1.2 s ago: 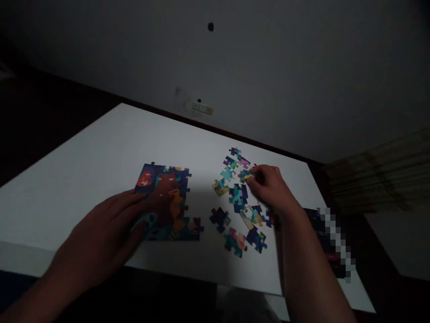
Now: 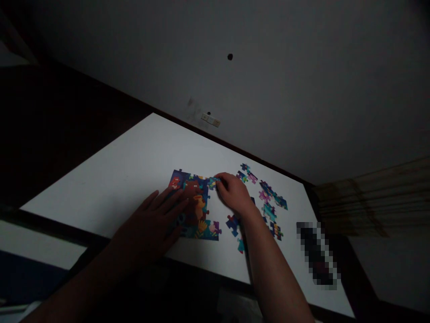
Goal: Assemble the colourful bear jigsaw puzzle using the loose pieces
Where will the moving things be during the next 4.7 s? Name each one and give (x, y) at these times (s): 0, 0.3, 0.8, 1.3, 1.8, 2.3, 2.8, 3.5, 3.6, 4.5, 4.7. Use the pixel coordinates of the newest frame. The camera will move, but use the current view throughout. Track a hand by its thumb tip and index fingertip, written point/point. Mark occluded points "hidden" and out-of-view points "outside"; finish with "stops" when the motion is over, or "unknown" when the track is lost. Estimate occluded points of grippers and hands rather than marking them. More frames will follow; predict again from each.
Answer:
green and yellow puzzle piece: (212, 183) (214, 182) (214, 181) (216, 181) (219, 174) (214, 173) (210, 173) (215, 175) stops
left hand: (175, 220)/(192, 201) (176, 220)/(194, 200) (175, 220)/(194, 198) (175, 221)/(195, 199) (174, 222)/(190, 195) (173, 221)/(188, 198) (189, 166)/(189, 160) (198, 153)/(199, 146) (199, 153)/(198, 146) (201, 143)/(195, 151) (200, 143)/(195, 151)
right hand: (219, 181)/(210, 179) (219, 179)/(210, 180) (220, 178)/(211, 178) (222, 178)/(220, 179) (225, 172)/(221, 169) (220, 173)/(217, 170) (218, 173)/(210, 168) (221, 173)/(214, 171) (224, 172)/(217, 170) (282, 238)/(273, 225) (282, 237)/(273, 225)

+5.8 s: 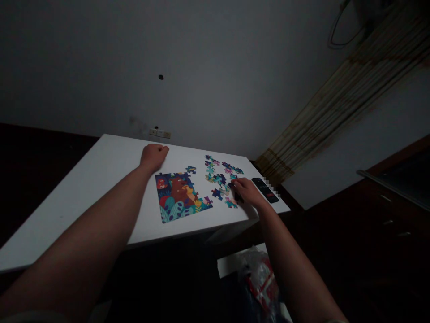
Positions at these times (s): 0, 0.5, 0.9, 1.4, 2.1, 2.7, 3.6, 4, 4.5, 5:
blue puzzle piece with orange face: (234, 186) (232, 184) (232, 183) (202, 163) (180, 169) (180, 173) stops
left hand: (166, 150)/(162, 157) (167, 150)/(163, 157) (169, 150)/(164, 157) (170, 150)/(165, 158) (170, 151)/(163, 159) (171, 155)/(165, 162) (179, 173)/(177, 166) (180, 174)/(179, 167) (180, 171)/(174, 167) (180, 171)/(178, 171)
right hand: (234, 185)/(228, 186) (233, 191)/(228, 184) (231, 190)/(226, 179) (202, 166)/(202, 158) (179, 169)/(177, 166) (177, 171)/(173, 172) (182, 170)/(176, 168) (181, 170)/(176, 169) (182, 169)/(176, 169) (196, 165)/(187, 160)

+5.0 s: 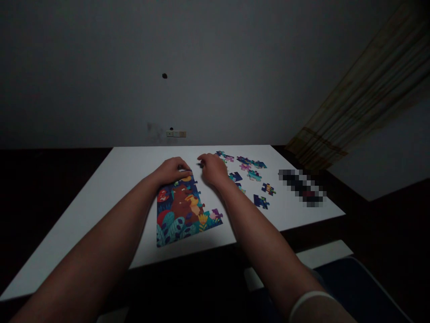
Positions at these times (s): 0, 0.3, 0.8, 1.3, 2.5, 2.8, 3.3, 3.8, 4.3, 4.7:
green and yellow puzzle piece: (202, 164) (202, 166) (197, 169) (195, 173) (196, 171) (196, 173) (197, 171) (202, 172) stops
left hand: (191, 173)/(189, 173) (188, 171)/(189, 172) (188, 172)/(189, 171) (188, 170)/(190, 171) (191, 172)/(189, 171) (191, 173)/(189, 170) (191, 173)/(189, 171) (183, 165)/(187, 164) (188, 163)/(186, 164) (188, 166)/(189, 166)
right hand: (206, 164)/(196, 160) (204, 168)/(200, 161) (202, 167)/(193, 160) (197, 170)/(191, 168) (203, 166)/(197, 166) (197, 171)/(196, 171) (198, 168)/(196, 165) (225, 135)/(219, 130) (252, 191)/(240, 190) (219, 163)/(214, 161)

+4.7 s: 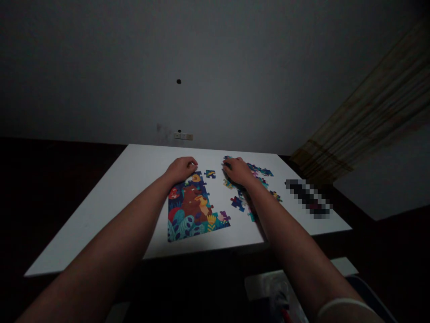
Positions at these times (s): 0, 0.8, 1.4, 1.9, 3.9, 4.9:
dark blue edge puzzle piece: hidden hidden hidden hidden (246, 179) (240, 169)
left hand: (196, 168)/(197, 168) (181, 146)/(181, 148) (178, 147)/(177, 147) (184, 150)/(178, 148) (186, 150)/(181, 150) (186, 151)/(181, 151)
right hand: (227, 167)/(222, 166) (236, 171)/(230, 172) (235, 181)/(230, 179) (230, 188)/(225, 181) (245, 188)/(242, 182) (243, 173)/(234, 163)

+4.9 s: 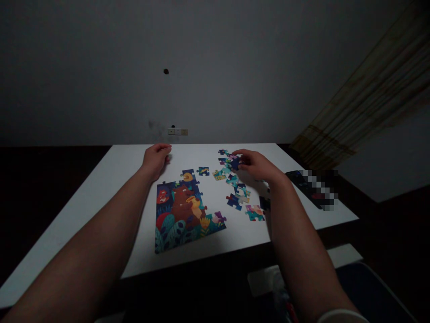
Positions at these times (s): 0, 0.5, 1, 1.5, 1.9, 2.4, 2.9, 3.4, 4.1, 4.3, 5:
dark blue edge puzzle piece: (235, 162) (203, 162) (165, 176) (165, 179) stops
left hand: (175, 147)/(170, 148) (177, 146)/(172, 147) (174, 145)/(172, 146) (173, 144)/(170, 145) (168, 143)/(165, 143) (165, 144)/(162, 143) (168, 146)/(164, 145) (172, 151)/(170, 149) stops
right hand: (239, 166)/(229, 156) (204, 164)/(206, 155) (171, 174)/(168, 172) (171, 176)/(167, 174) (168, 178)/(166, 174) (178, 165)/(169, 164) (233, 146)/(226, 146) (244, 159)/(238, 159) (244, 158)/(239, 158) (243, 159)/(239, 159) (242, 161)/(237, 162)

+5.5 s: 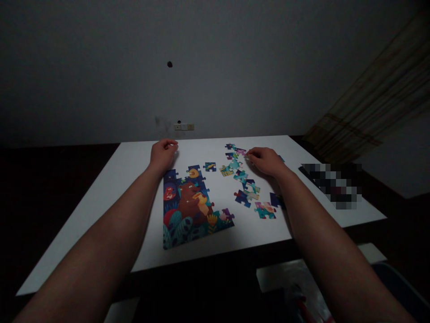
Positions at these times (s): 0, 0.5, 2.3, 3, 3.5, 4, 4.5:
right hand: (249, 156)/(245, 156) (249, 156)/(245, 157) (246, 157)/(242, 160) (245, 157)/(242, 160) (245, 158)/(241, 161) (242, 159)/(238, 161) (242, 159)/(237, 161)

